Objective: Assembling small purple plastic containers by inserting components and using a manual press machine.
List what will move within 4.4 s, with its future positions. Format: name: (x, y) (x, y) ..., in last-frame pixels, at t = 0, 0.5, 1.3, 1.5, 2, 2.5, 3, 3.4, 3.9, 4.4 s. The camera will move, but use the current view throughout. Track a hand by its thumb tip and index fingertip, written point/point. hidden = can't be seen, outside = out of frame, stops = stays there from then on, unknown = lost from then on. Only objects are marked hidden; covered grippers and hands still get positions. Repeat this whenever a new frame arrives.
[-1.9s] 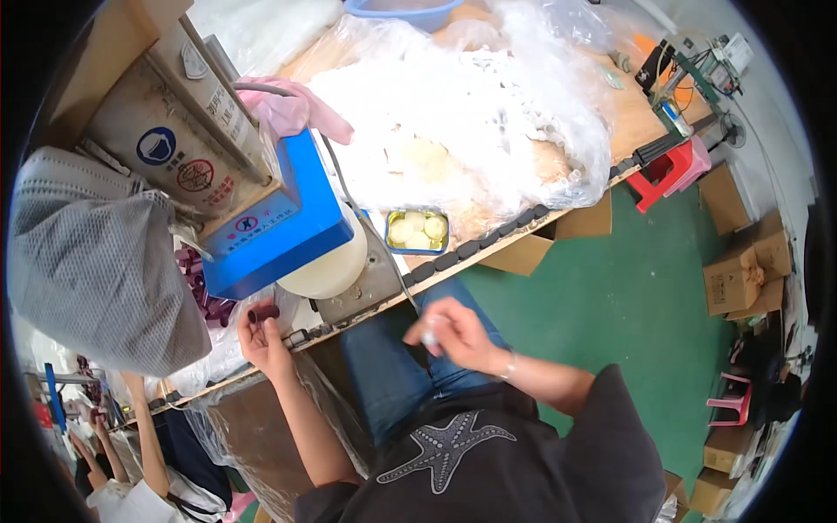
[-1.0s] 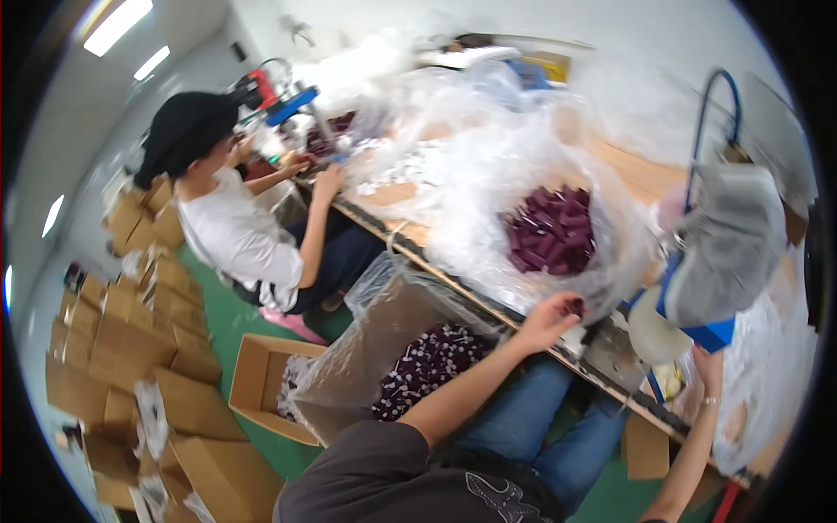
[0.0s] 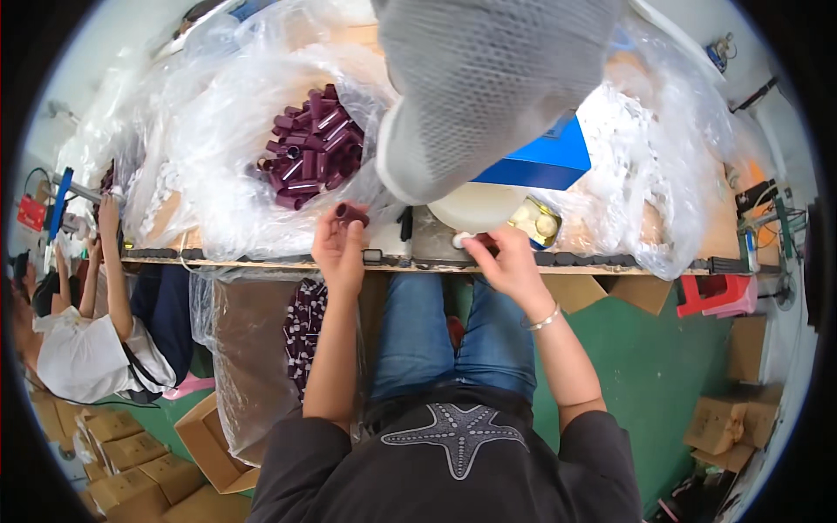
purple plastic tube: (352, 214) (419, 236) (450, 243) (449, 242) (449, 240) (452, 238) (453, 238) (459, 241) stops
white plastic cap: hidden hidden hidden hidden hidden (645, 193) (549, 222) (552, 212) (463, 237) (449, 231)
left hand: (360, 224)/(348, 203) (423, 247)/(419, 220) (462, 247)/(459, 229) (462, 245)/(458, 225) (457, 248)/(452, 225) (457, 247)/(452, 228) (456, 248)/(454, 228) (462, 247)/(455, 227) (456, 248)/(456, 226) (441, 266)/(425, 232)
right hand: (466, 241)/(472, 237) (479, 262)/(488, 234) (494, 326)/(493, 312) (495, 327)/(494, 315) (656, 221)/(656, 216) (646, 196)/(648, 189) (557, 231)/(553, 217) (547, 218)/(546, 204) (464, 241)/(467, 230) (515, 304)/(521, 273)

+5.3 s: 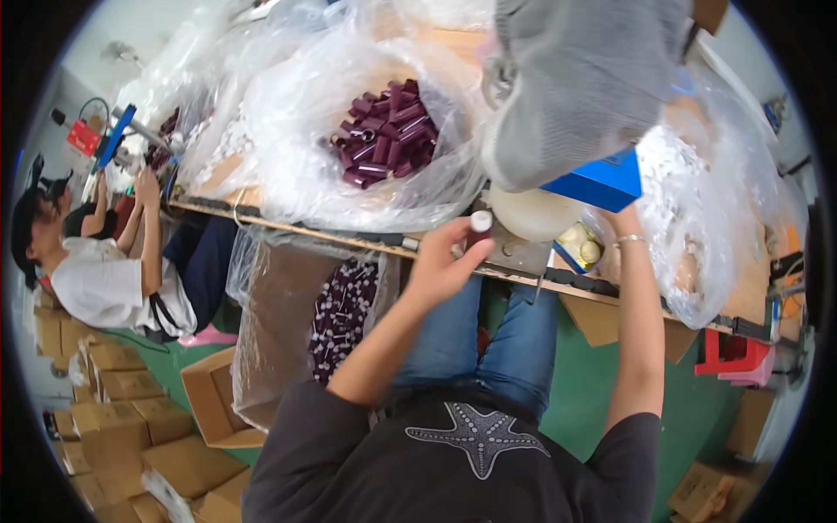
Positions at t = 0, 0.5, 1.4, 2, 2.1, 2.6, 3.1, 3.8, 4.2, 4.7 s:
purple plastic tube: hidden hidden (407, 206) (457, 236) (464, 236) (510, 244) (507, 243) (507, 245) (508, 244) (501, 246)
white plastic insert: hidden (624, 231) (539, 261) (506, 240) (511, 241) hidden hidden hidden hidden hidden
left hand: (482, 247)/(481, 231) (344, 222)/(338, 207) (409, 218)/(415, 188) (463, 248)/(456, 222) (469, 249)/(462, 223) (512, 253)/(511, 234) (510, 254)/(511, 236) (511, 257)/(509, 238) (514, 255)/(511, 237) (506, 256)/(506, 243)
right hand: (591, 180)/(594, 177) (628, 225)/(625, 215) (542, 266)/(544, 250) (502, 248)/(510, 241) (504, 251)/(511, 241) (510, 266)/(522, 238) (525, 300)/(532, 279) (518, 316)/(520, 300) (522, 319)/(523, 305) (620, 232)/(621, 221)

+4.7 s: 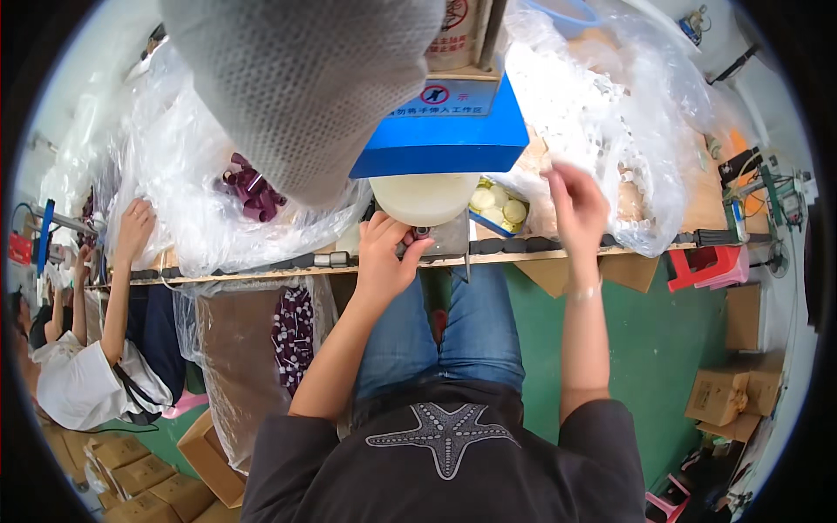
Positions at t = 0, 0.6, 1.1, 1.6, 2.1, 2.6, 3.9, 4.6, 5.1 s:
purple plastic tube: (420, 233) (412, 235) (413, 235) (413, 238) (421, 231) (424, 230) (427, 233) (425, 226) (270, 342)
white plastic cap: hidden hidden (630, 164) (614, 173) (539, 192) (530, 195) (428, 227) (425, 222) (274, 337)
left hand: (428, 241)/(424, 229) (423, 239)/(419, 229) (423, 240)/(419, 229) (424, 242)/(421, 229) (427, 239)/(424, 224) (430, 240)/(424, 221) (432, 246)/(423, 217) (429, 238)/(426, 211) (278, 337)/(271, 327)
right hand: (547, 184)/(544, 172) (513, 143)/(533, 138) (624, 185)/(624, 179) (610, 177)/(613, 164) (538, 199)/(537, 178) (534, 194)/(535, 186) (440, 249)/(447, 214) (516, 152)/(508, 149) (558, 176)/(554, 164)

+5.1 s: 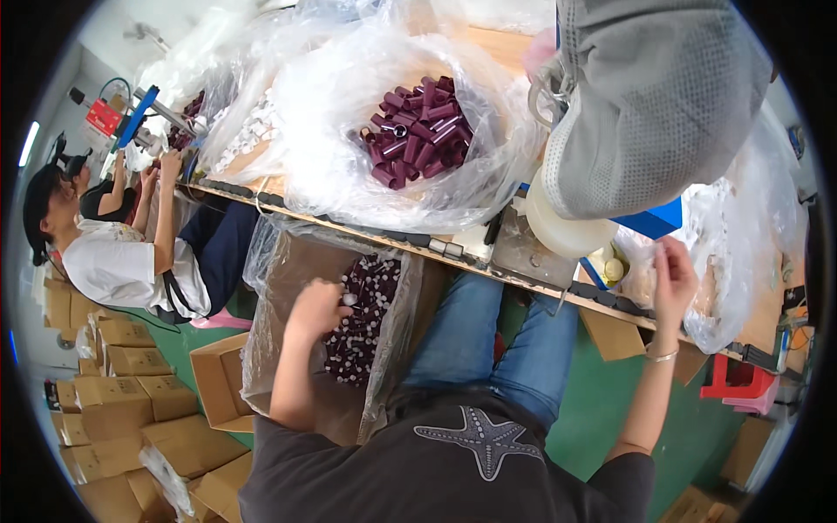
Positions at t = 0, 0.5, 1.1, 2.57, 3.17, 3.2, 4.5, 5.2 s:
purple plastic tube: hidden (387, 177) (464, 218) (515, 252) (520, 251) (521, 251) (534, 257) (539, 255)
white plastic cap: hidden hidden hidden hidden (666, 260) (646, 259) (539, 252) (541, 251)
left hand: (353, 301)/(350, 289) (381, 190)/(392, 167) (467, 231)/(468, 204) (517, 256)/(522, 237) (526, 257)/(525, 239) (527, 257)/(527, 238) (534, 264)/(535, 243) (519, 271)/(518, 237)
right hand: (656, 249)/(657, 236) (543, 262)/(545, 254) (533, 265)/(542, 251) (701, 266)/(704, 263) (668, 270)/(676, 262) (655, 269)/(661, 259) (538, 261)/(548, 242) (644, 258)/(650, 247)

